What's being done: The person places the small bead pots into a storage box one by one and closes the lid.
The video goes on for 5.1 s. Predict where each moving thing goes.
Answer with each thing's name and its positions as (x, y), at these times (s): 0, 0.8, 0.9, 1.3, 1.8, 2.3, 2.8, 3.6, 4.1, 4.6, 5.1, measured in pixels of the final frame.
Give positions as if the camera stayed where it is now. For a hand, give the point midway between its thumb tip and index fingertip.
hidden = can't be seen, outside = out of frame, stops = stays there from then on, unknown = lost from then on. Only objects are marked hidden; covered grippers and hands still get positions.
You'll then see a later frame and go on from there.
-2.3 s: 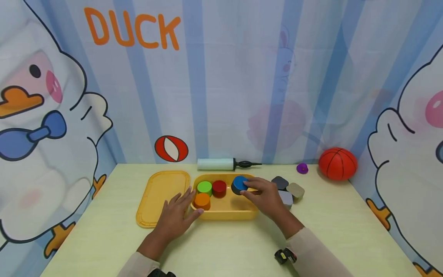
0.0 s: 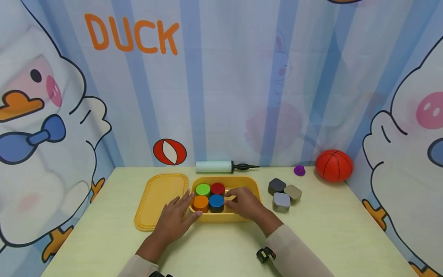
beige square bead pot: (293, 194) (293, 194) (293, 194) (293, 194) (293, 194) (293, 194) (292, 193) (291, 192) (295, 189) (291, 182) (274, 182)
right hand: (223, 196) (242, 187) (245, 187) (260, 185) (278, 185) (287, 185) (287, 189) (286, 190) (292, 184) (288, 180) (274, 181)

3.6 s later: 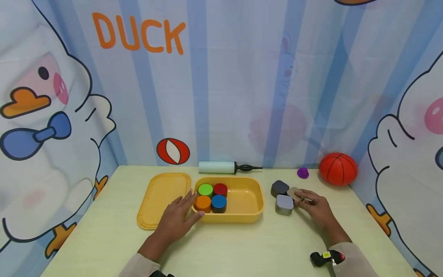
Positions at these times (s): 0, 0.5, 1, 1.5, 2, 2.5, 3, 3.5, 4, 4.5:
beige square bead pot: (295, 195) (299, 192) (295, 184) (278, 184) (260, 184) (245, 186) (242, 186) (238, 188) (237, 191) (236, 192)
right hand: (289, 192) (295, 186) (291, 182) (277, 182) (261, 183) (245, 184) (241, 183) (237, 185) stops

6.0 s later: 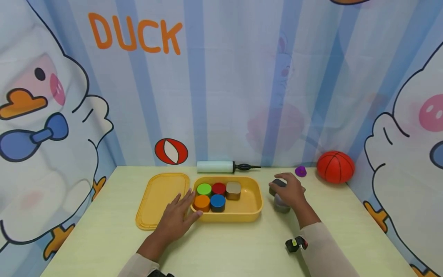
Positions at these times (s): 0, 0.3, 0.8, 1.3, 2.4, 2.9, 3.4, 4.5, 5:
dark gray square bead pot: (278, 186) (278, 187) (277, 187) (278, 187) (257, 178) (243, 189) (237, 199) (233, 202) (233, 202)
right hand: (268, 176) (272, 178) (273, 182) (274, 181) (258, 176) (245, 185) (237, 194) (236, 196) (245, 188)

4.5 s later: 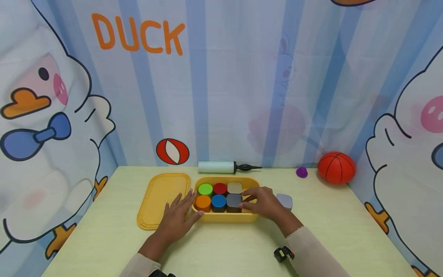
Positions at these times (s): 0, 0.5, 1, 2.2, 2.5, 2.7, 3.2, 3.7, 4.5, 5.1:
light gray square bead pot: (285, 202) (285, 202) (285, 202) (284, 203) (284, 203) (284, 202) (281, 191) (269, 187) (253, 189) (250, 196)
right hand: (238, 196) (247, 188) (261, 192) (278, 199) (279, 199) (279, 198) (277, 189) (266, 184) (251, 187) (248, 191)

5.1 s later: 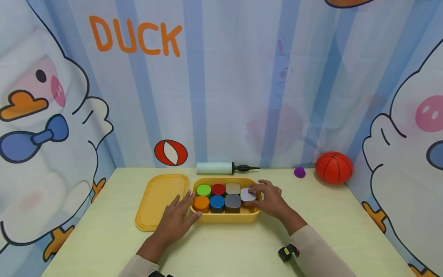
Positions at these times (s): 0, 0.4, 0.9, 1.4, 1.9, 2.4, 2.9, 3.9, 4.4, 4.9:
yellow storage box lid: (162, 202) (162, 202) (162, 202) (162, 202) (162, 202) (162, 202) (162, 202) (164, 202) (165, 201) (160, 191)
right hand: (246, 192) (246, 192) (245, 189) (230, 187) (199, 193) (174, 188) (165, 193) (169, 204) (166, 205) (165, 202)

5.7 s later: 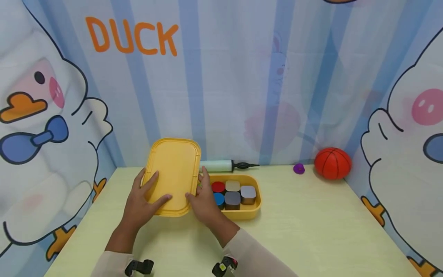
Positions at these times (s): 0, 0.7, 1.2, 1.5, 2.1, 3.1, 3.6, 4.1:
yellow storage box lid: (172, 177) (192, 171) (197, 171) (200, 170) (210, 159) (221, 165) (224, 169) (226, 176)
left hand: (168, 180) (176, 180) (178, 178) (181, 172) (182, 154) (199, 161) (201, 164) (203, 174)
right hand: (197, 175) (214, 172) (227, 161) (230, 160) (240, 152) (249, 158) (251, 164) (253, 170)

